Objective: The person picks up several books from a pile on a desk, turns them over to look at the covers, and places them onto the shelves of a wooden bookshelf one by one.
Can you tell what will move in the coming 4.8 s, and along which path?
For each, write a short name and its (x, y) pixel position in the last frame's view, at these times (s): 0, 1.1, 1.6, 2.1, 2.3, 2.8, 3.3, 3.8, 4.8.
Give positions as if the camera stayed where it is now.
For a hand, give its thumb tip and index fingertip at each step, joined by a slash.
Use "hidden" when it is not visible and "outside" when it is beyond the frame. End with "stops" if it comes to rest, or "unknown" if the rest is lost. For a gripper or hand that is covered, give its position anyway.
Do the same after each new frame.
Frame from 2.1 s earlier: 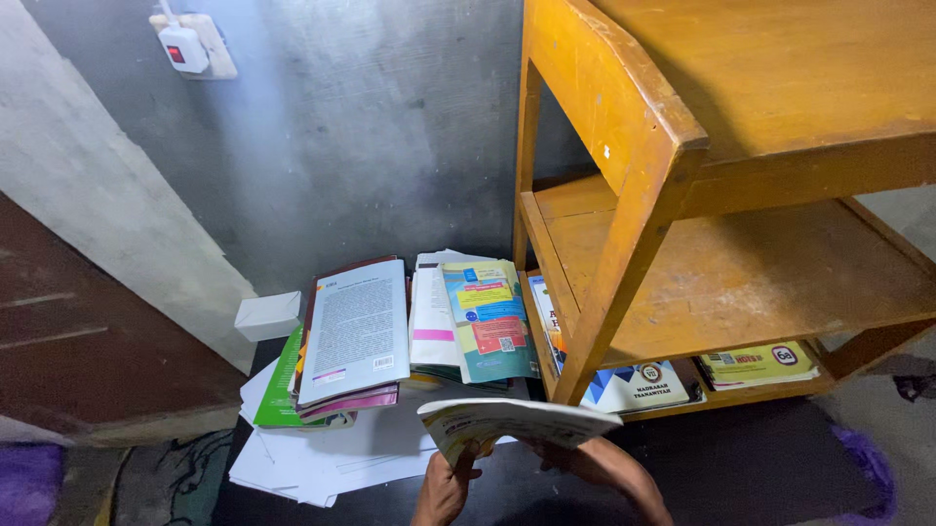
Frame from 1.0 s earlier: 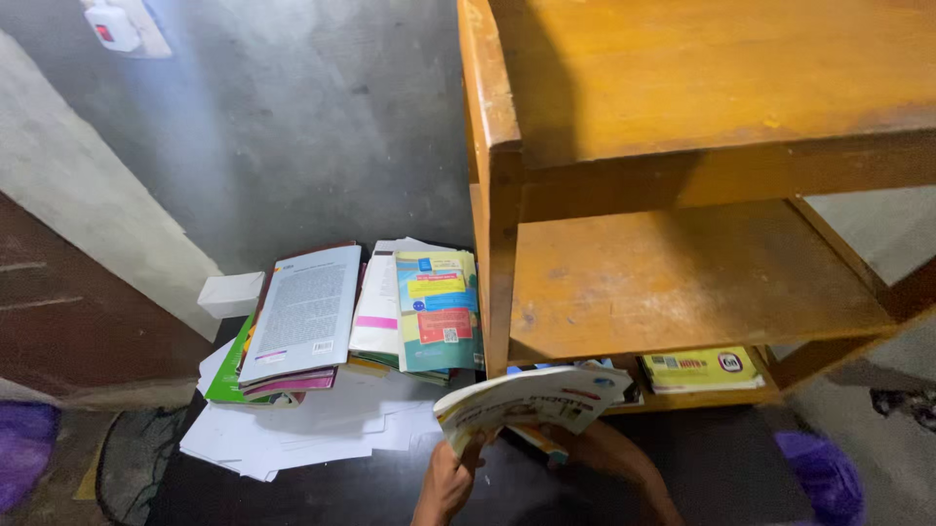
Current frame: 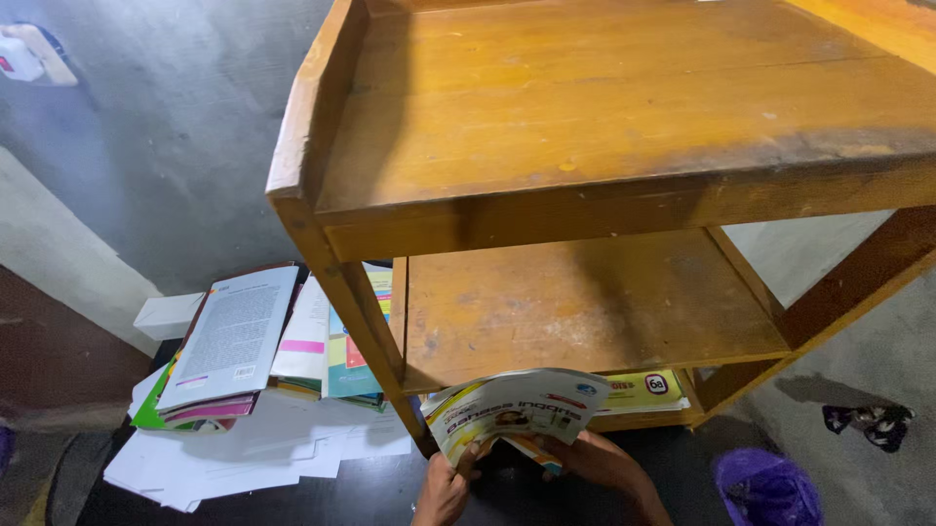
white and orange Bahasa Inggris textbook: (515, 411) (617, 406) (613, 432) (635, 407) (635, 399) (630, 386) (633, 382) (631, 381) (624, 388)
left hand: (472, 441)/(480, 444) (588, 444)/(589, 434) (619, 498)/(616, 464) (613, 429)/(614, 435) (607, 423)/(608, 428) (604, 420)/(597, 408) (597, 397)/(606, 407) (596, 396)/(606, 403) (533, 422)/(547, 421)
right hand: (541, 440)/(531, 436) (654, 429)/(646, 424) (671, 514)/(671, 497) (684, 419)/(674, 426) (687, 399)/(682, 412) (684, 401)/(678, 411) (682, 375)/(668, 397) (678, 376)/(663, 393) (584, 422)/(571, 417)

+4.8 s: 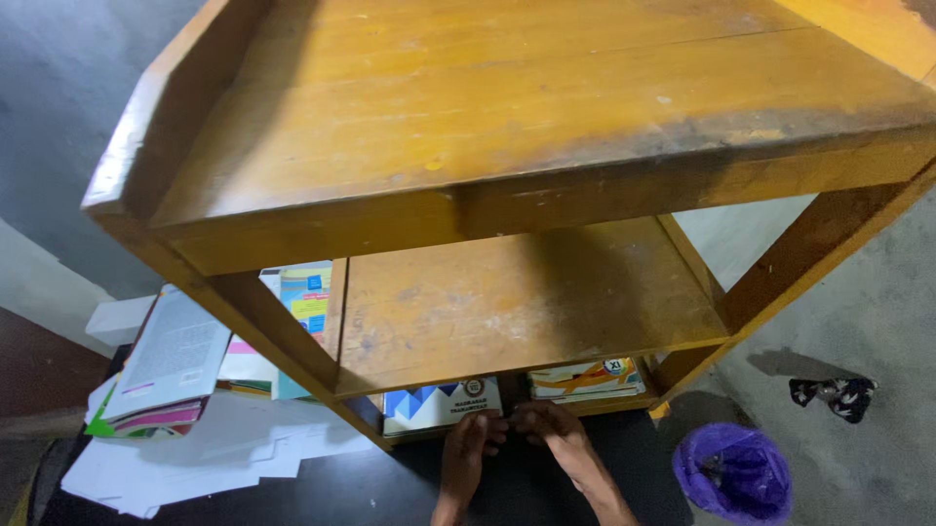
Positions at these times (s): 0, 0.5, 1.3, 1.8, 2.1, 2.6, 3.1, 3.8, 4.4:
yellow and teal Bahasa Indonesia 6a textbook: (304, 314) (304, 314) (304, 314) (304, 314) (304, 314) (304, 314) (304, 314) (225, 326) (217, 354)
left hand: (479, 418)/(497, 415) (453, 435)/(469, 427) (325, 465)/(347, 456) (276, 477)/(306, 470) (212, 476)/(248, 470) (138, 469)/(177, 465) (191, 439)/(221, 437) (101, 389)/(173, 384) (125, 402)/(150, 411)
right hand: (533, 416)/(522, 411) (499, 444)/(491, 430) (384, 465)/(382, 451) (330, 472)/(328, 462) (280, 471)/(280, 462) (215, 460)/(223, 448) (243, 403)/(250, 354) (187, 351)/(190, 341) (228, 380)/(248, 379)

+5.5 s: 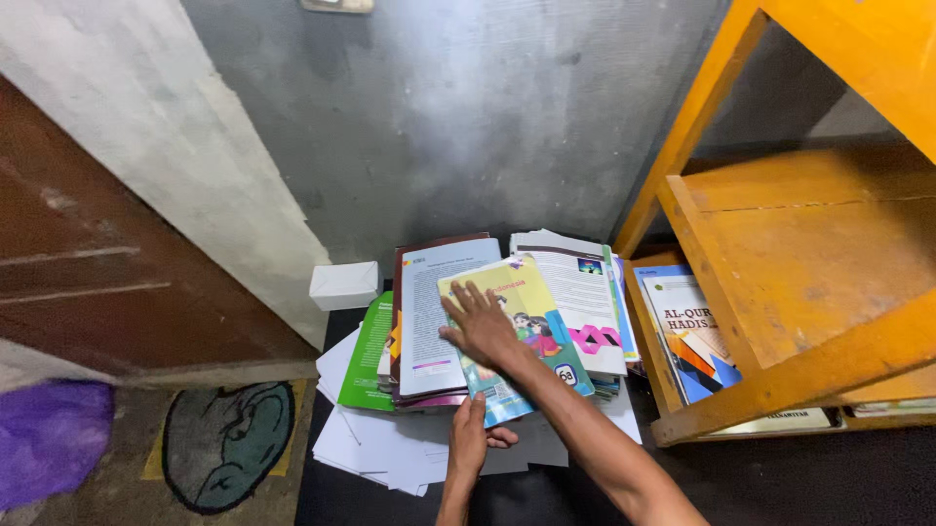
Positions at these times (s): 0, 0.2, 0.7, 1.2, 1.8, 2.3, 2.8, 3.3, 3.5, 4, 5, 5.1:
yellow and teal Bahasa Indonesia 6a textbook: (513, 339) (505, 342) (523, 338) (546, 275) (504, 335) (508, 341) (498, 356) (495, 332) (508, 342) (513, 359) stops
left hand: (477, 393)/(495, 397) (476, 394)/(494, 398) (500, 393)/(513, 382) (470, 390)/(490, 373) (471, 389)/(482, 378) (473, 393)/(482, 382) (473, 399)/(477, 381) (523, 401)/(523, 371) (524, 393)/(519, 374) (535, 365)/(542, 365) (520, 356)/(538, 358) (520, 356)/(537, 357)
right hand: (441, 331)/(444, 297) (487, 292)/(503, 263) (602, 389)/(578, 389) (537, 357)/(528, 310) (474, 393)/(478, 351) (463, 322)/(470, 289) (515, 308)/(531, 283) (546, 338)/(505, 346) (551, 341)/(518, 340) (551, 353)/(545, 337) (557, 350)/(548, 338) (557, 350)/(553, 336)

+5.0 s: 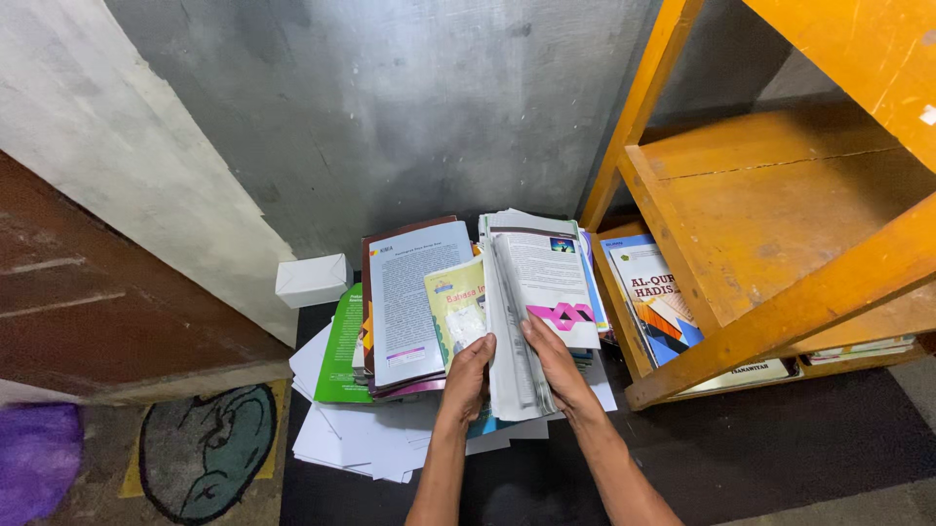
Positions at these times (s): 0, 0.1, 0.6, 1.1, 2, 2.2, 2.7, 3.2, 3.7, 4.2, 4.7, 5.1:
yellow and teal Bahasa Indonesia 6a textbook: (484, 335) (484, 335) (489, 339) (487, 339) (486, 377) (485, 379) (483, 377) (486, 379) (482, 365) (516, 340) (541, 333) (549, 353)
left hand: (491, 336)/(510, 336) (491, 336)/(509, 336) (495, 336)/(515, 331) (453, 337)/(425, 321) (445, 339)/(443, 340) (444, 340)/(442, 340) (440, 343)/(443, 334) (445, 344)/(448, 335) (439, 332)/(448, 324) (485, 375)/(478, 360) (511, 397)/(505, 376) (524, 421)/(518, 399)
right hand: (526, 327)/(519, 315) (527, 326)/(524, 313) (519, 333)/(511, 318) (530, 347)/(518, 327) (516, 301)/(503, 300) (507, 310)/(501, 301) (531, 283)/(513, 287) (530, 283)/(519, 288) (528, 340)/(508, 337) (562, 365)/(548, 357) (589, 382)/(570, 380) (593, 402)/(574, 401)

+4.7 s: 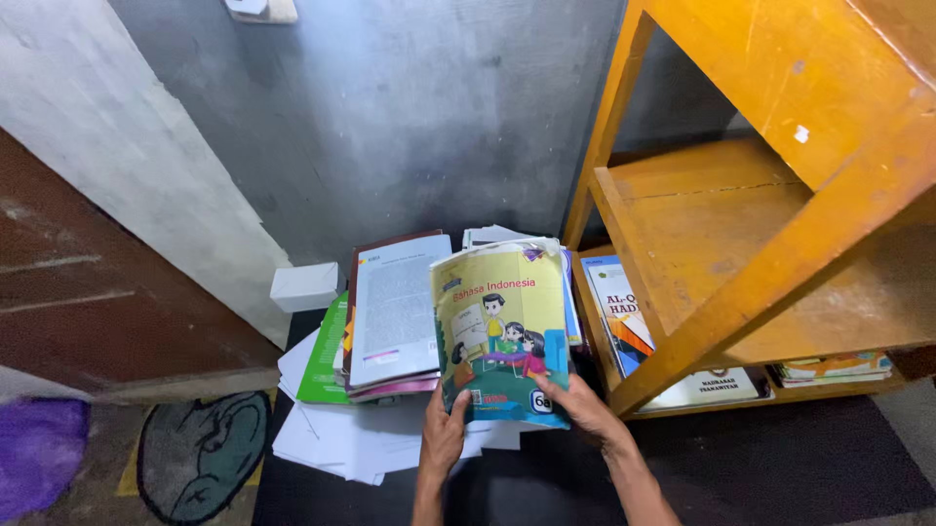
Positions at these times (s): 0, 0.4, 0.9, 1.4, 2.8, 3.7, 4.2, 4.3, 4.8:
yellow and teal Bahasa Indonesia 6a textbook: (502, 335) (509, 354) (499, 365) (558, 389) (652, 393) (786, 385) (792, 385) (799, 386) (899, 389)
left hand: (467, 391)/(465, 373) (478, 416)/(476, 396) (472, 438)/(473, 417) (539, 462)/(536, 435) (651, 468)/(637, 444) (778, 453)/(757, 428) (780, 453)/(760, 431) (783, 454)/(766, 434) (899, 455)/(872, 435)
right hand: (544, 383)/(530, 382) (548, 403)/(534, 403) (546, 434)/(541, 447) (616, 450)/(598, 458) (715, 451)/(688, 455) (854, 441)/(813, 445) (853, 450)/(819, 451) (865, 449)/(831, 452) outside/(923, 452)

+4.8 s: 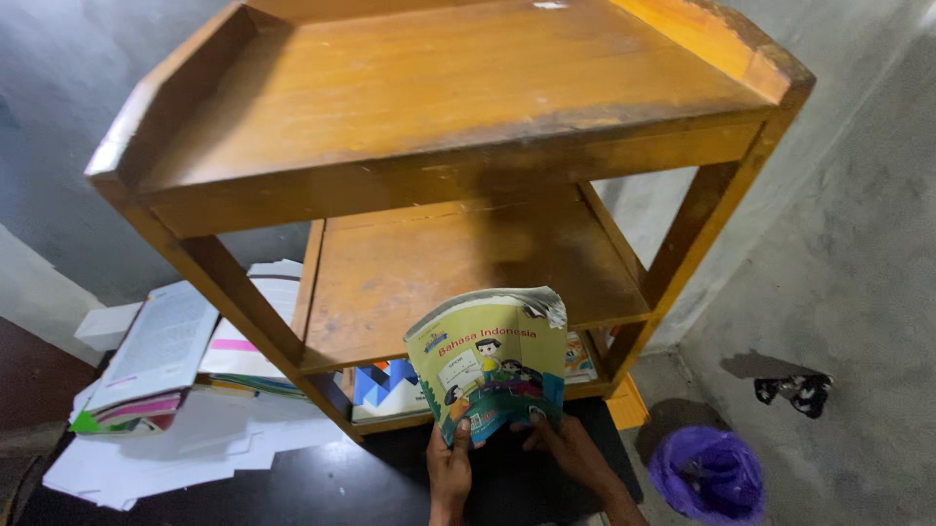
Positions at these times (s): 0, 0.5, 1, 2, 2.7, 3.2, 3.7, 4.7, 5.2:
yellow and teal Bahasa Indonesia 6a textbook: (490, 364) (525, 367) (529, 400) (551, 363) (542, 355) (542, 353) (543, 351) (534, 355) (534, 355)
left hand: (462, 419)/(466, 407) (497, 428)/(494, 408) (515, 438)/(515, 417) (522, 407)/(521, 398) (511, 381)/(521, 387) (510, 372)/(522, 383) (513, 371)/(525, 378) (436, 412)/(450, 409) (392, 420)/(405, 416)
right hand: (535, 414)/(522, 422) (565, 424)/(551, 433) (580, 442)/(574, 441) (594, 387)/(582, 398) (574, 373)/(566, 378) (571, 362)/(559, 377) (572, 359)/(562, 369) (488, 411)/(480, 411) (435, 417)/(431, 415)

